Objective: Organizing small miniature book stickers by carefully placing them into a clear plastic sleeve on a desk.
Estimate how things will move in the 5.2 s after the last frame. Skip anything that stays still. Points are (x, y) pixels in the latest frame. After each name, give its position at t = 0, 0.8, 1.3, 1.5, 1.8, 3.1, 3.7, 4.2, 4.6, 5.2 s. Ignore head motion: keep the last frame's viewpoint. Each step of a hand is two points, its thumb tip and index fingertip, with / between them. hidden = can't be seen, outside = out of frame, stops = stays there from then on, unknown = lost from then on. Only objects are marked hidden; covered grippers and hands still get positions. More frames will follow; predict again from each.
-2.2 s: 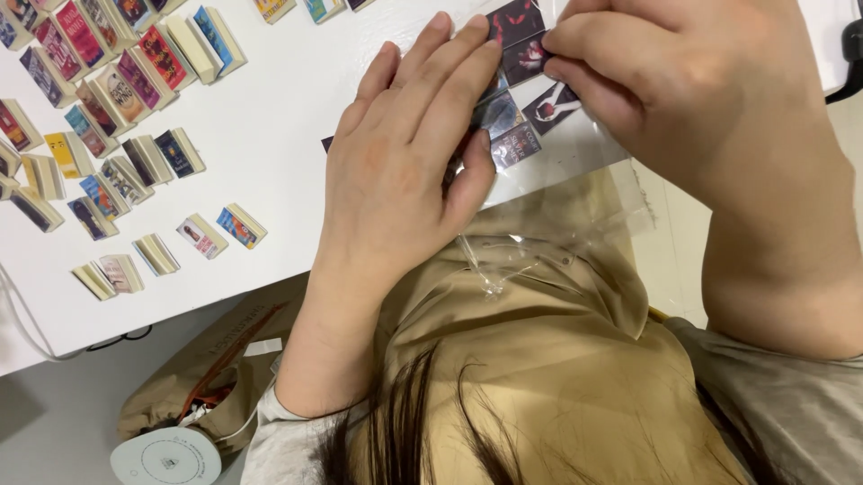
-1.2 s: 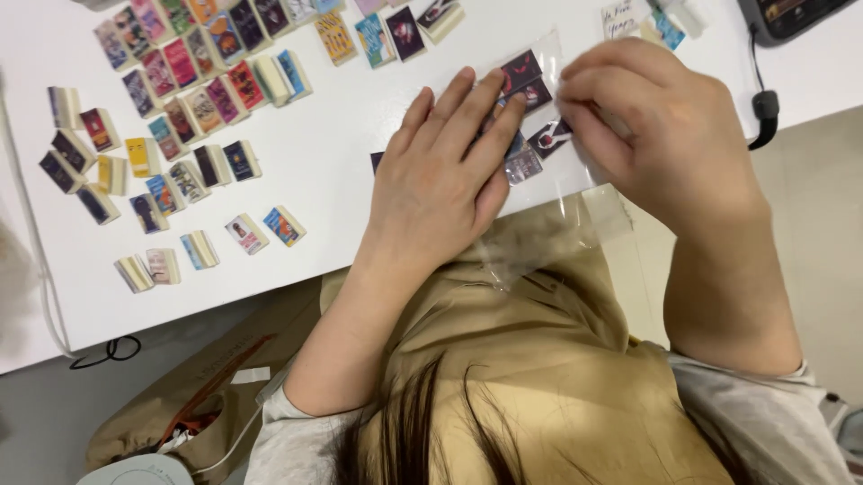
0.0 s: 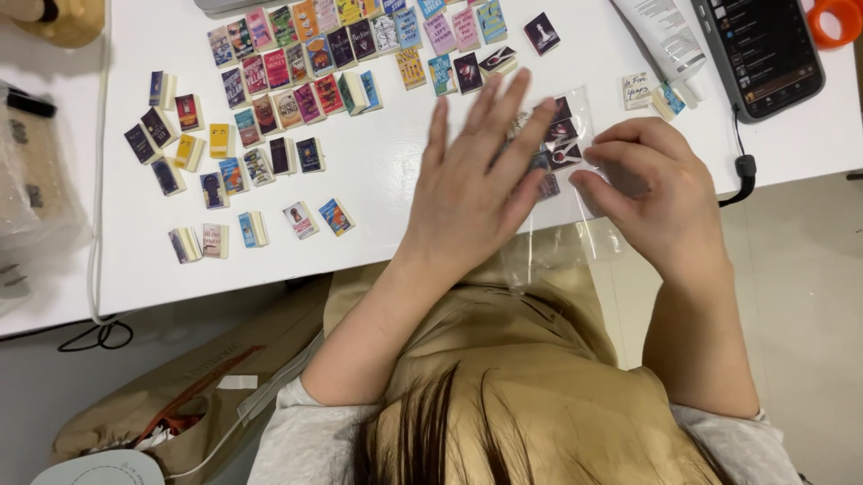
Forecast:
clear plastic sleeve of miniature books: (550, 175) (533, 165) (544, 174) (557, 174) (551, 173) (553, 163) (553, 160) stops
dark purple miniature book: hidden (500, 218) (658, 245) (609, 284) (587, 234) hidden hidden (560, 175) (573, 160) (570, 163)
left hand: (532, 165)/(544, 103) (496, 222)/(501, 181) (546, 258)/(580, 237) (564, 255)/(579, 239) (590, 263)/(597, 241) (566, 206)/(576, 148) (567, 203)/(574, 147) (568, 206)/(573, 118) (557, 183)/(555, 116) (554, 179)/(558, 114)
right hand: (578, 168)/(588, 153) (535, 254)/(534, 223) (646, 268)/(665, 250) (607, 301)/(616, 288) (589, 243)/(593, 242) (582, 215)/(581, 172) (587, 226)/(579, 182) (655, 179)/(625, 177) (589, 133)/(583, 127) (587, 130)/(574, 116)

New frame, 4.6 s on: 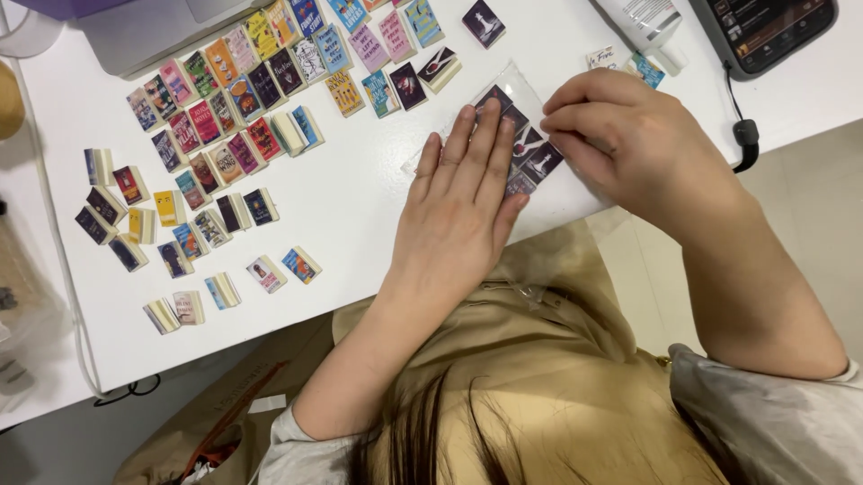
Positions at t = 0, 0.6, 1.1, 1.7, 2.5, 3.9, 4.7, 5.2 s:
clear plastic sleeve of miniature books: (512, 168) (516, 166) (517, 169) (521, 176) (500, 182) (478, 186) (445, 176) (456, 174)
dark purple miniature book: (542, 162) (538, 162) (539, 163) (540, 168) (527, 177) hidden (472, 220) (473, 216)
left hand: (526, 194)/(509, 122) (521, 190)/(512, 119) (524, 189)/(513, 120) (525, 195)/(513, 122) (510, 229)/(492, 158) (513, 266)/(528, 246) (455, 256)/(438, 254) (440, 234)/(439, 191)
right hand: (550, 134)/(544, 128) (548, 133)/(530, 118) (543, 122)/(515, 101) (555, 123)/(526, 71) (540, 144)/(516, 118) (474, 231)/(463, 216) (511, 214)/(506, 185) (502, 224)/(499, 205)

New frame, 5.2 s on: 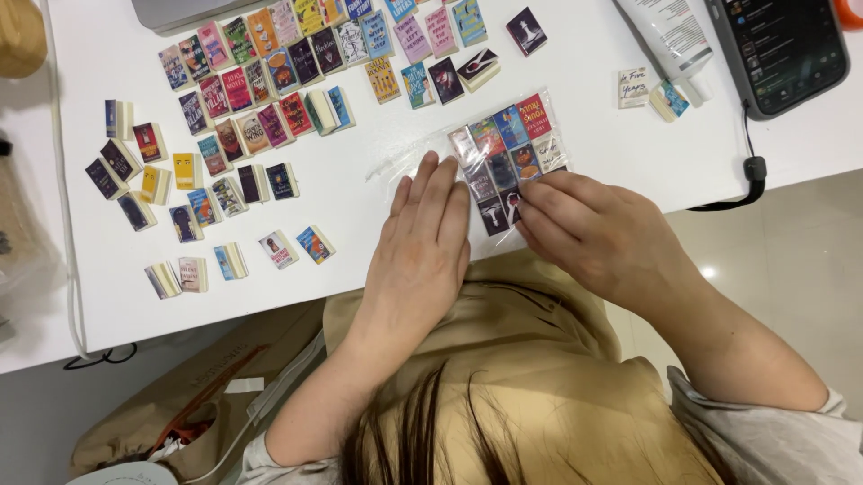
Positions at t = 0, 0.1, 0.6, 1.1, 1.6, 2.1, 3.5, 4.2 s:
left hand: (458, 230)/(464, 187) (457, 226)/(464, 186) (456, 227)/(461, 183) (451, 214)/(455, 170) (453, 219)/(456, 163) (457, 225)/(462, 170) (462, 229)/(457, 154) (462, 230)/(464, 151)
right hand: (521, 227)/(521, 208) (518, 222)/(523, 206) (561, 143)/(528, 122) (486, 129)/(506, 99) (481, 144)/(480, 116) (479, 172)/(461, 141) (488, 236)/(462, 148) (480, 244)/(484, 150)

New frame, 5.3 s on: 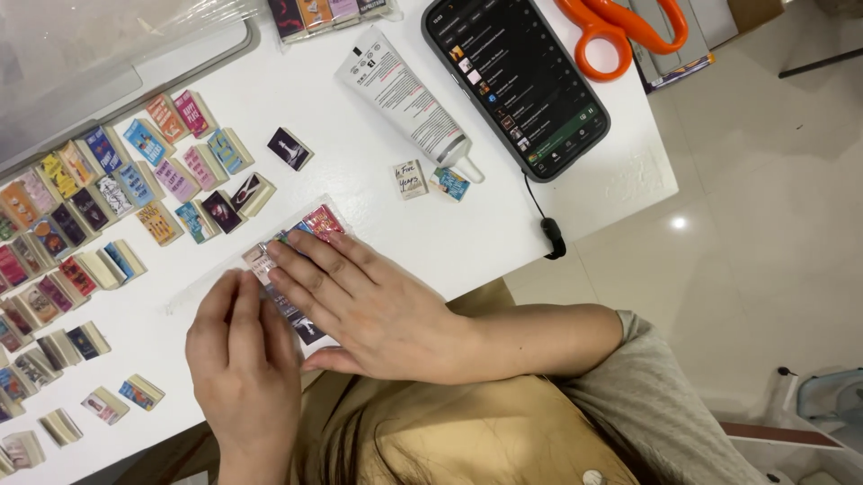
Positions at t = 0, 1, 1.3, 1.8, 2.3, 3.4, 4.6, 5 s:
clear plastic sleeve of miniature books: (280, 280) (278, 283) (275, 283) (291, 316) (293, 326) (330, 304) (334, 288) (334, 289)
dark purple miniature book: (309, 329) (308, 332) (304, 333) (306, 344) (329, 344) (359, 304) (367, 297) (368, 297)
left hand: (260, 301)/(242, 274) (265, 305)/(249, 270) (265, 310)/(247, 275) (273, 345)/(257, 287) (326, 380)/(260, 345) (353, 331)/(326, 304) (362, 319)/(345, 260) (363, 320)/(345, 261)
right hand: (296, 367)/(270, 270) (299, 363)/(266, 269) (295, 368)/(267, 271) (299, 374)/(268, 288) (343, 308)/(333, 278) (352, 249)/(332, 237) (351, 259)/(331, 242) (358, 264)/(334, 248)

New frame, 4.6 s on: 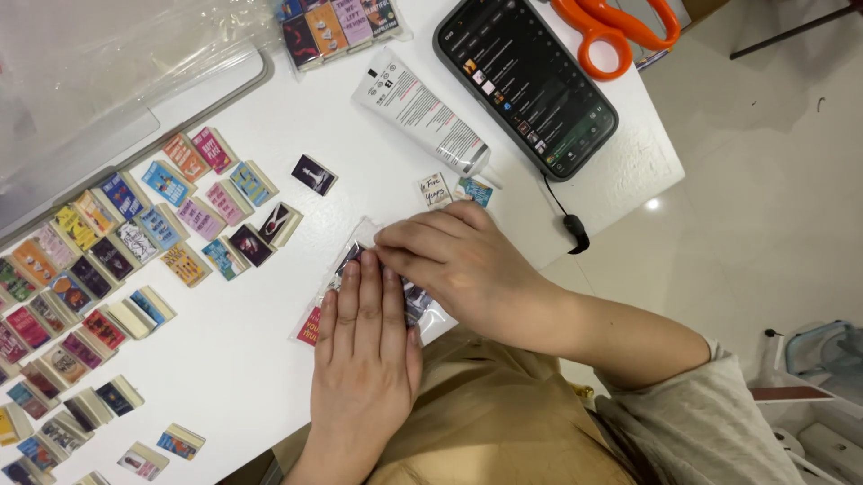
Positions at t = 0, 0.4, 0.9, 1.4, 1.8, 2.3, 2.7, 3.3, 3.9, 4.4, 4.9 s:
clear plastic sleeve of miniature books: (384, 299) (385, 300) (387, 291) (390, 297) (379, 310) (373, 318) (357, 325) stops
dark purple miniature book: (418, 304) (420, 304) (423, 291) (423, 296) hidden hidden hidden (401, 313) stops
left hand: (413, 327)/(391, 271) (414, 327)/(391, 271) (417, 315)/(395, 258) (412, 317)/(396, 264) (431, 344)/(427, 292) (432, 350)/(424, 304) (394, 342)/(394, 315) (395, 325)/(370, 276) (407, 319)/(372, 272) stops
right hand: (400, 268)/(377, 254) (408, 273)/(380, 259) (413, 256)/(383, 250) (437, 265)/(395, 259) (425, 275)/(392, 267) (405, 277)/(368, 259) (384, 264)/(371, 255) (385, 263)/(368, 254) (388, 271)/(364, 253) (385, 258)/(382, 255) (388, 271)/(370, 258)

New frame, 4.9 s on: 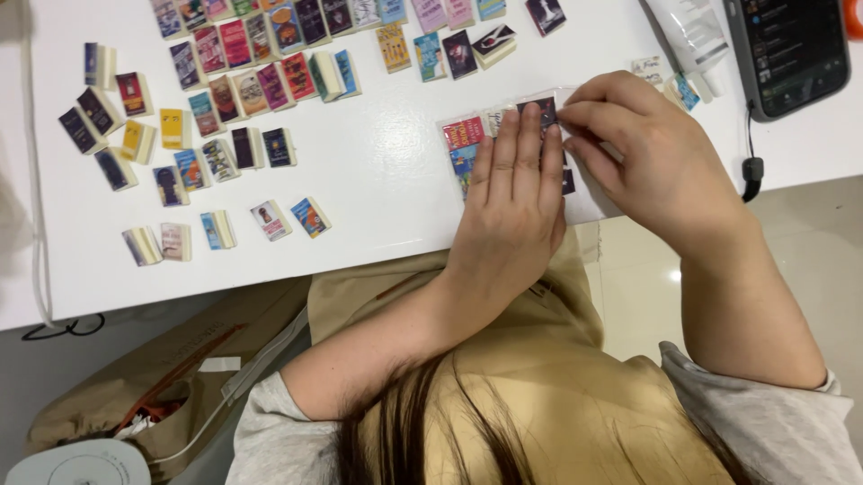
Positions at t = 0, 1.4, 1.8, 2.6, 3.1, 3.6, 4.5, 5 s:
clear plastic sleeve of miniature books: (515, 172) (516, 174) (516, 173) (526, 175) (523, 193) (475, 168) (521, 174) hidden
left hand: (559, 191)/(555, 126) (560, 190)/(553, 122) (570, 200)/(554, 127) (539, 190)/(559, 126) (503, 191)/(494, 135) (529, 242)/(520, 199) (536, 246)/(518, 157) unknown
right hand: (574, 133)/(563, 114) (584, 173)/(556, 112) (580, 172)/(554, 118) (569, 174)/(558, 128) (543, 166)/(499, 126) (507, 150)/(470, 128) unknown

